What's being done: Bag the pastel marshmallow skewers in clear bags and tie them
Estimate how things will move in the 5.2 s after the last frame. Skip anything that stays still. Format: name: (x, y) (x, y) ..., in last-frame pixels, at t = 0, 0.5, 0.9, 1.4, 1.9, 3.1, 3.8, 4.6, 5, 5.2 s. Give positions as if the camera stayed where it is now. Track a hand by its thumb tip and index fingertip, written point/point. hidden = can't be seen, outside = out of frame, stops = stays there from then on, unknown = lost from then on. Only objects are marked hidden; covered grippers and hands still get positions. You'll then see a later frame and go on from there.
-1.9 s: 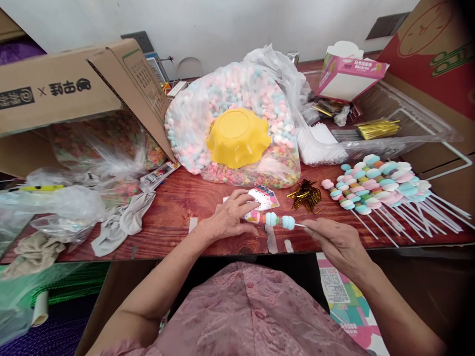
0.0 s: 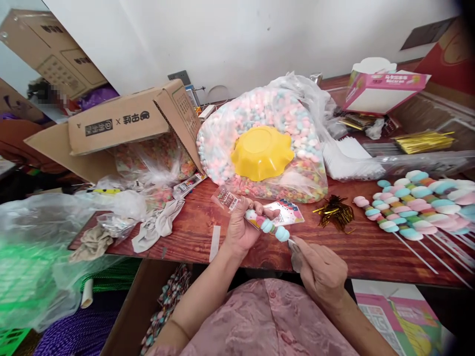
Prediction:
pastel marshmallow skewer: (268, 226) (260, 231) (264, 223) (263, 225) (256, 225) (250, 217) (267, 234) (288, 255) (305, 225) (308, 229)
clear printed candy bag: (236, 206) (239, 205) (238, 204) (245, 211) (236, 211) (248, 209) hidden hidden (307, 223) (310, 227)
left hand: (248, 195)/(251, 212) (250, 207)/(251, 218) (249, 196)/(255, 211) (252, 210)/(266, 226) (238, 198)/(243, 209) (276, 227)/(263, 245) (282, 246)/(276, 253) (277, 258)/(280, 266) (289, 240)/(283, 253) (295, 244)/(289, 257)
right hand: (300, 252)/(289, 238) (278, 252)/(272, 265) (300, 245)/(285, 233) (276, 239)/(274, 251) (282, 240)/(275, 241) (289, 245)/(278, 235) (285, 258)/(261, 239) (288, 261)/(282, 259) (349, 232)/(346, 234) (351, 231)/(350, 236)

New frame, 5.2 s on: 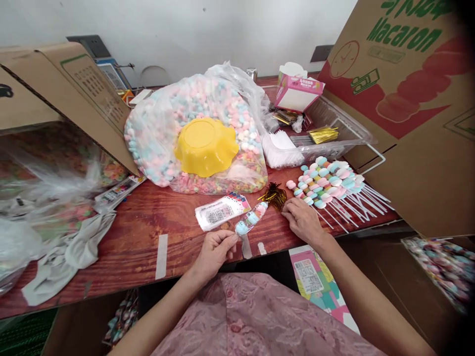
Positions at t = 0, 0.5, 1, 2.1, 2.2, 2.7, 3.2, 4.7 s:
pastel marshmallow skewer: (251, 219) (249, 211) (237, 216) (261, 324) (260, 327) (220, 194) (210, 221) hidden
clear printed candy bag: (252, 217) (251, 210) (239, 214) (266, 329) (265, 332) (218, 187) (210, 219) hidden
gold twist tie: hidden (234, 228) (221, 227) (228, 279) (228, 279) (228, 214) hidden hidden
left hand: (240, 236)/(236, 249) (239, 229)/(237, 244) (224, 233)/(222, 247) (233, 300)/(228, 304) (232, 300)/(226, 305) (243, 265)/(245, 267) (223, 235)/(219, 205) (131, 312)/(140, 292)
right hand: (284, 211)/(283, 216) (245, 234)/(234, 232) (229, 235)/(228, 232) (245, 292)/(228, 297) (240, 293)/(230, 297) (234, 220)/(233, 229) (227, 231)/(220, 236) (187, 275)/(179, 281)

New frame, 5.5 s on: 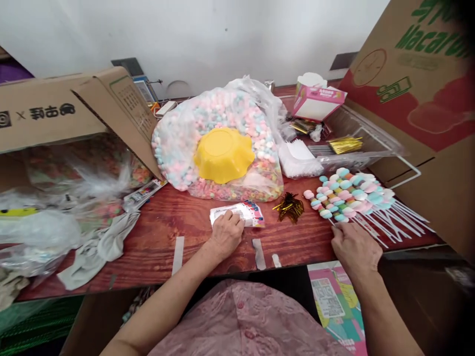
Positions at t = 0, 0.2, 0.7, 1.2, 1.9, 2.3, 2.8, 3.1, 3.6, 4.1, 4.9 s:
pastel marshmallow skewer: (321, 209) (318, 206) (270, 219) (265, 238) (248, 234) (242, 235) (243, 237) (237, 232) (231, 247) (236, 244) (232, 264)
clear printed candy bag: hidden (235, 218) (234, 221) (239, 232) (240, 235) (238, 237) (243, 239) (238, 232) (229, 249) (234, 247) (228, 272)
left hand: (238, 226)/(239, 227) (236, 226)/(239, 229) (237, 227)/(237, 227) (239, 233)/(241, 235) (253, 256)/(240, 236) (260, 260)/(247, 244) (256, 250)/(243, 241) (250, 245)/(241, 238) (245, 239)/(248, 247) (238, 220)/(241, 216) (243, 248)/(243, 255)
right hand: (337, 226)/(336, 228) (333, 228)/(330, 228) (305, 229)/(299, 228) (308, 231)/(294, 235) (288, 234)/(274, 236) (274, 235)/(264, 239) (263, 241)/(258, 244) (252, 235)/(252, 238) (254, 230)/(256, 238) (243, 228)/(242, 230) (250, 244)/(230, 238)

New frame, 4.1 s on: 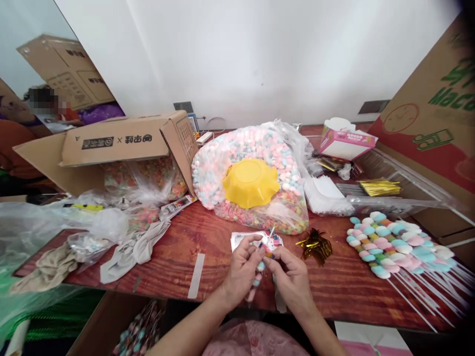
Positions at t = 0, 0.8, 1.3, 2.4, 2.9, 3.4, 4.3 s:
pastel marshmallow skewer: (258, 271) (255, 292) hidden (264, 294) (271, 276) (252, 274) hidden
clear printed candy bag: (258, 274) (253, 297) hidden (261, 298) (270, 282) (250, 278) hidden
gold twist tie: hidden hidden hidden (333, 228) (293, 267) (266, 266) (264, 260)
left hand: (265, 246)/(266, 243) (269, 275)/(268, 284) (257, 291)/(261, 295) (278, 286)/(269, 300) (288, 260)/(286, 269) (264, 265)/(261, 277) (264, 264)/(257, 280)
right hand: (268, 255)/(266, 258) (276, 274)/(258, 262) (273, 284)/(275, 298) (338, 231)/(330, 231) (307, 276)/(302, 268) (272, 271)/(270, 279) (271, 266)/(264, 249)

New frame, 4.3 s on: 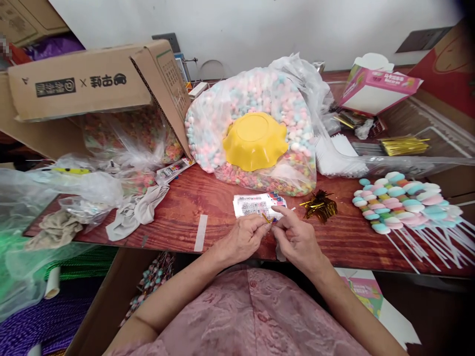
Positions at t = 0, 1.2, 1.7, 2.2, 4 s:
pastel marshmallow skewer: hidden (243, 275) (237, 271) (233, 267) hidden
gold twist tie: (269, 221) (271, 273) hidden hidden hidden
left hand: (269, 225)/(262, 238) (273, 300)/(263, 295) (250, 259)/(246, 261) (241, 238)/(240, 200) (257, 219)/(259, 222)
right hand: (275, 226)/(269, 210) (285, 289)/(266, 285) (263, 252)/(264, 258) (248, 242)/(248, 250) (454, 226)/(447, 212)

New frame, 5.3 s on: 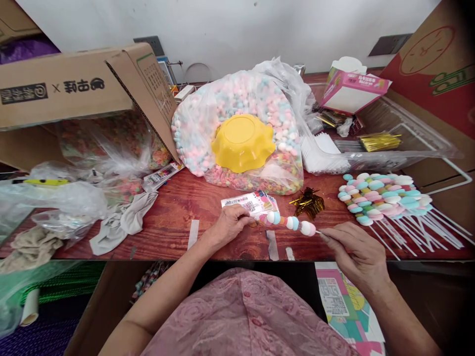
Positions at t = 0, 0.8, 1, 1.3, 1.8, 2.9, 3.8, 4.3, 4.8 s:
pastel marshmallow skewer: (289, 222) (281, 232) (277, 227) (275, 230) (267, 234) (263, 245) (257, 246) (246, 253) (233, 260)
clear printed candy bag: (251, 214) (254, 221) (256, 222) (257, 228) (257, 233) (257, 244) (256, 246) (246, 252) (235, 259)
left hand: (252, 219)/(250, 222) (256, 223)/(256, 229) (257, 225)/(257, 229) (269, 241)/(263, 234) (267, 246)/(258, 231) (272, 270)/(267, 256) (272, 265)/(261, 256) (267, 251)/(269, 251) (252, 248)/(249, 258)
right hand: (323, 238)/(318, 235) (320, 239)/(311, 239) (314, 237)/(305, 238) (315, 238)/(304, 236) (299, 235)/(296, 240) (296, 245)/(291, 251) (270, 249)/(268, 252) (269, 238)/(264, 243) (270, 228)/(263, 236)

